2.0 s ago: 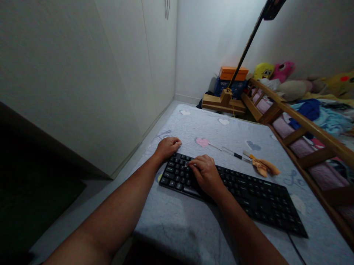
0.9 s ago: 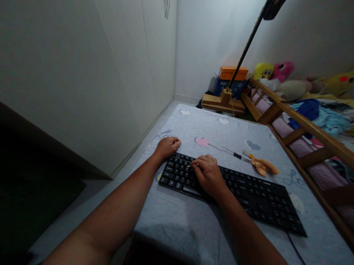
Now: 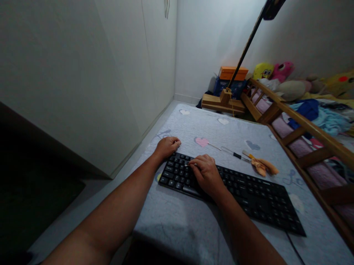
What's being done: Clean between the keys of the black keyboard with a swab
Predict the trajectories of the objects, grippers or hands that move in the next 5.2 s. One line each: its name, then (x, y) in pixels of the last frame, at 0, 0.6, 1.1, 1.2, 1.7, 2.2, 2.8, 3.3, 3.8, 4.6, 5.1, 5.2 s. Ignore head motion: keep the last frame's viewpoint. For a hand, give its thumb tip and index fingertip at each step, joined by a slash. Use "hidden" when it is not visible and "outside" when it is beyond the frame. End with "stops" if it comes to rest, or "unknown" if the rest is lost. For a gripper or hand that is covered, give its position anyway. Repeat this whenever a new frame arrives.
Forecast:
right hand: (191, 165)/(188, 167) (195, 166)/(191, 169) (195, 166)/(191, 169) (195, 165)/(191, 168) (193, 169)/(191, 174) (189, 169)/(187, 173) (190, 166)/(187, 167) (190, 166)/(186, 168) (193, 165)/(190, 167) (189, 165)/(185, 167) (185, 164)/(181, 165) (185, 164)/(182, 165)

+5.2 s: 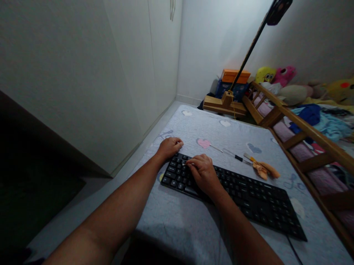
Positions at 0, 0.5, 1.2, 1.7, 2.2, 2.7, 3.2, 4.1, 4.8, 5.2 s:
right hand: (188, 165)/(184, 166) (191, 165)/(186, 167) (192, 166)/(188, 168) (191, 169)/(188, 172) (192, 167)/(188, 168) (190, 169)/(188, 173) (190, 169)/(187, 173) (191, 168)/(187, 172) (185, 164)/(183, 168) (187, 163)/(184, 166)

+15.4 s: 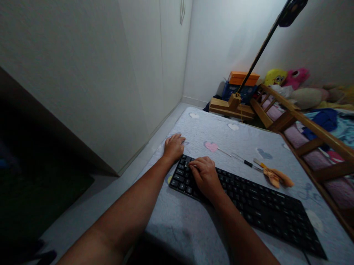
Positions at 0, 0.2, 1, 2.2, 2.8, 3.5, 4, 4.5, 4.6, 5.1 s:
small white cotton swab: (190, 166) (188, 169) (188, 164) (182, 163) (180, 167) (183, 167) (188, 169) stops
left hand: (182, 145)/(185, 140) (182, 146)/(184, 140) (184, 146)/(186, 144) (185, 147)/(188, 143) (185, 146)/(187, 145) (185, 145)/(187, 146) (184, 145)/(188, 145) (183, 163)/(189, 160) (185, 170)/(193, 163) (186, 169)/(194, 162)
right hand: (191, 166)/(187, 167) (189, 168)/(186, 170) (190, 165)/(186, 167) (185, 164)/(181, 164) (182, 168)/(177, 169) (185, 168)/(180, 170) (190, 170)/(186, 172) (191, 169)/(190, 172) stops

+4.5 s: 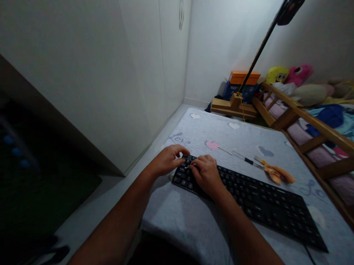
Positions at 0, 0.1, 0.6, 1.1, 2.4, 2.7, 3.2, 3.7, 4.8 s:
small white cotton swab: (190, 166) (190, 165) (189, 163) (181, 163) (183, 163) (182, 163) (179, 158) stops
left hand: (184, 160)/(189, 157) (186, 166)/(192, 159) (187, 165)/(194, 159) (183, 164)/(184, 164) (184, 162)/(182, 158) (184, 161)/(183, 159) (181, 159)/(182, 157) stops
right hand: (191, 166)/(190, 168) (191, 165)/(191, 168) (191, 164)/(192, 167) (249, 174)/(247, 174) (248, 178)/(245, 174) (247, 178)/(245, 174) (295, 186)/(292, 181) unknown

